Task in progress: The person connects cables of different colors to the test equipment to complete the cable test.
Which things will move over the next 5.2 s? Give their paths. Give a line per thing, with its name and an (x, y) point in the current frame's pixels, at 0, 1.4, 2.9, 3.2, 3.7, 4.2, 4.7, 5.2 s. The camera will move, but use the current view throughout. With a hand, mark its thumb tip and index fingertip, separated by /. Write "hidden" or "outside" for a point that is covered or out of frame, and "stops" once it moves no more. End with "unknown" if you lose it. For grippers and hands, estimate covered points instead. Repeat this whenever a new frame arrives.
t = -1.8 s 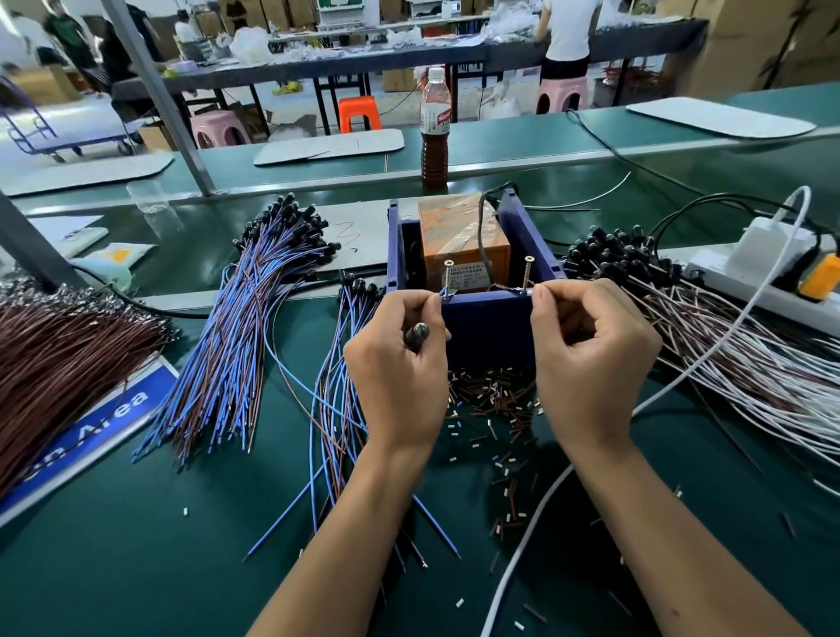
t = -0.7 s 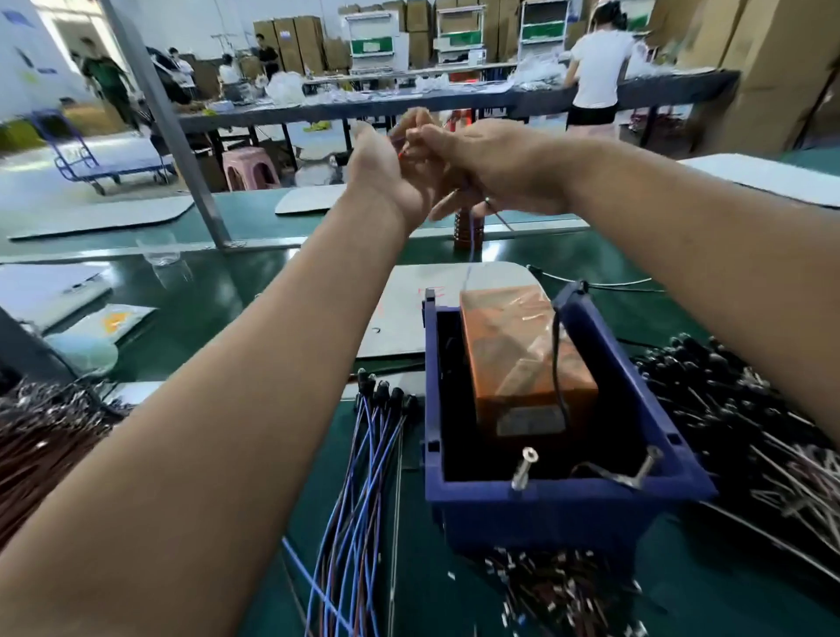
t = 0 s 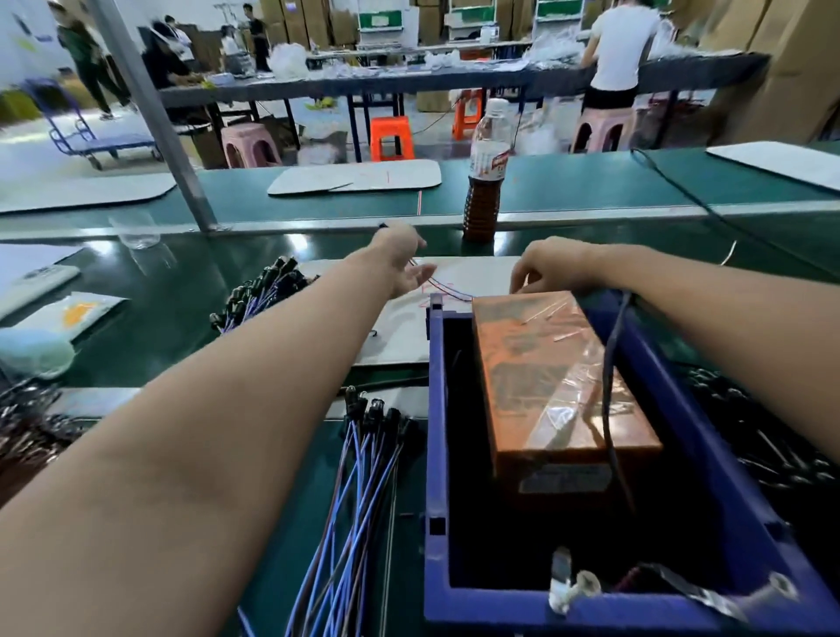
blue and brown cable with black lamp socket: (453, 292) (414, 294) stops
blue and brown cable with black lamp socket: hidden (196, 495) outside outside outside outside outside outside
left hand: (423, 254)/(426, 248) (176, 380)/(162, 409) outside outside outside outside outside outside
right hand: (521, 295)/(520, 299) (196, 577)/(209, 593) outside outside outside outside outside outside

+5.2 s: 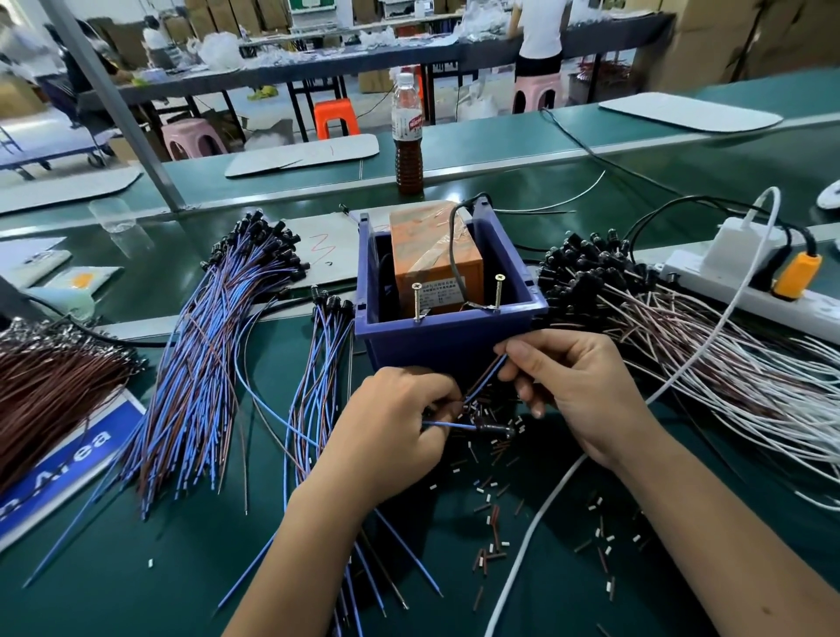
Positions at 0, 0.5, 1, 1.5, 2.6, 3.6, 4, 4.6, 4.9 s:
blue and brown cable with black lamp socket: (459, 423) (468, 412) (457, 391) (452, 421) (448, 432) (451, 436) (449, 436) (239, 504) (223, 385)
left hand: (449, 407)/(455, 413) (475, 385)/(477, 389) (473, 382)/(477, 394) (440, 351)/(449, 353) (404, 327)/(411, 326) (400, 328)/(413, 333) (400, 328)/(413, 331) (212, 305)/(217, 320) (207, 250)/(201, 254)
right hand: (514, 349)/(499, 350) (485, 362)/(478, 371) (487, 366)/(471, 367) (514, 336)/(503, 354) (523, 313)/(508, 302) (523, 309)/(512, 299) (526, 309)/(515, 299) (366, 304)/(362, 328) (235, 401)/(234, 450)

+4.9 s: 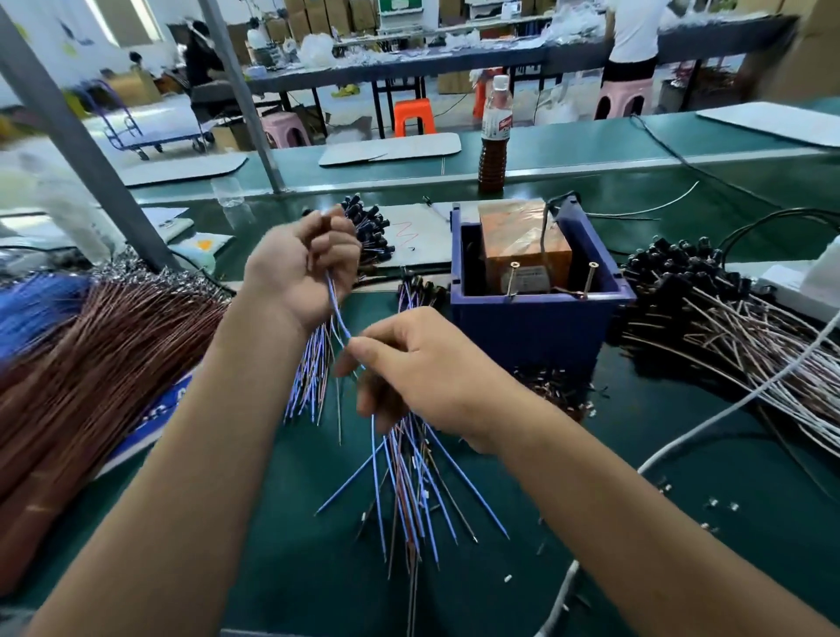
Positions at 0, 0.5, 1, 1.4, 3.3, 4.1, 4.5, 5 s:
blue and brown cable with black lamp socket: (344, 328) (383, 348) hidden hidden hidden hidden hidden hidden
blue and brown cable with black lamp socket: hidden hidden hidden hidden (481, 346) (538, 360) (539, 358) (538, 353)
left hand: (336, 218)/(338, 219) (402, 262)/(390, 296) (312, 304)/(312, 284) (284, 307)/(272, 277) (521, 274)/(514, 298) (528, 362)/(546, 347) (543, 359)/(550, 353) (546, 352)/(548, 363)
right hand: (358, 340)/(353, 380) (396, 404)/(418, 414) (358, 381)/(404, 387) (369, 371)/(419, 381) (550, 340)/(559, 364) (578, 349)/(578, 352) (583, 339)/(573, 355) (585, 343)/(583, 355)

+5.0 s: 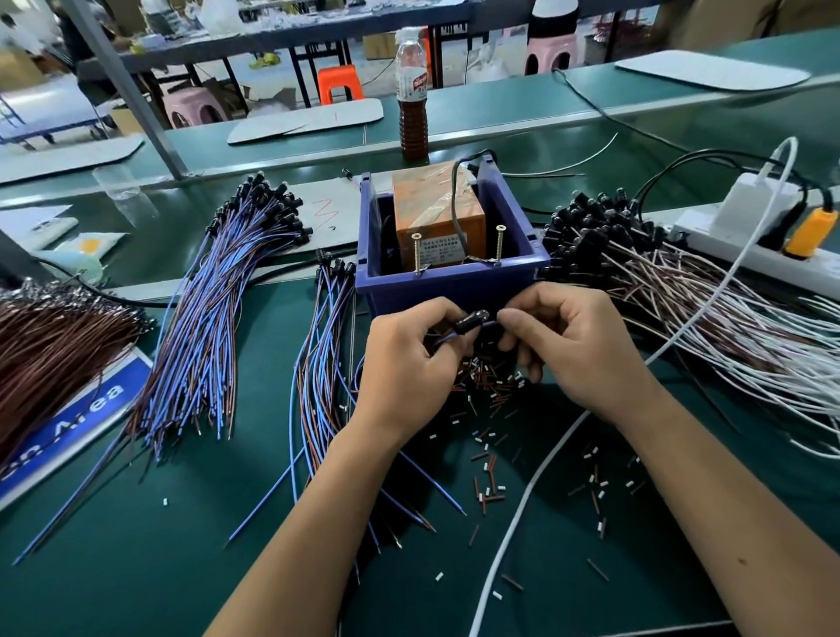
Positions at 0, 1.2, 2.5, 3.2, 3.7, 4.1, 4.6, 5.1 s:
blue and brown cable with black lamp socket: (457, 330) (460, 322) (453, 380) (454, 390) (455, 396) stops
left hand: (466, 327)/(467, 339) (475, 311)/(475, 316) (394, 279)/(405, 268) (398, 282)/(402, 267) (401, 279)/(408, 264) (401, 280)/(412, 292) (405, 280)/(414, 291) (401, 281)/(412, 300)
right hand: (504, 313)/(503, 326) (493, 311)/(487, 311) (528, 253)/(530, 255) (528, 267)/(516, 256) stops

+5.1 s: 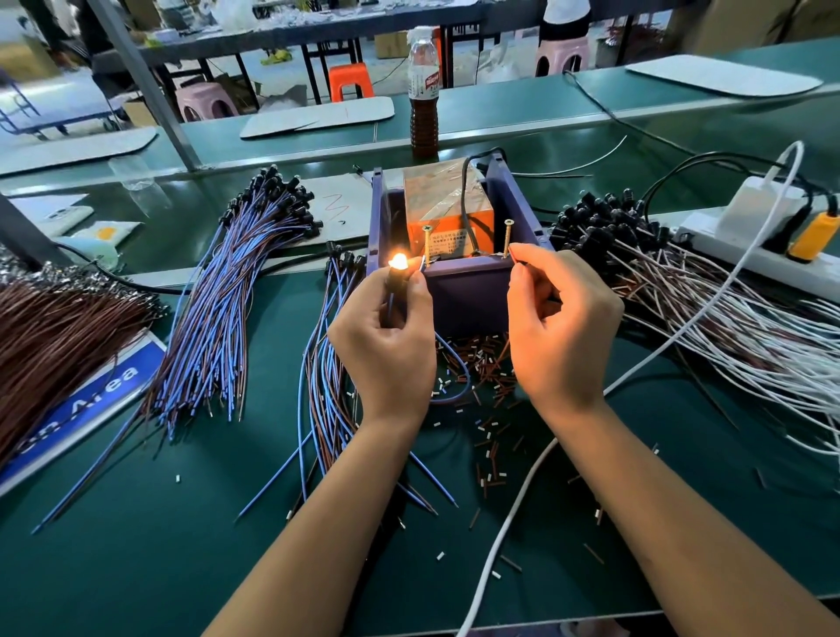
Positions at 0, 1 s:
blue and brown cable with black lamp socket: (462, 386) (223, 301)
left hand: (411, 272)/(420, 291) (244, 161)/(255, 172)
right hand: (531, 262)/(517, 250) (201, 331)/(196, 377)

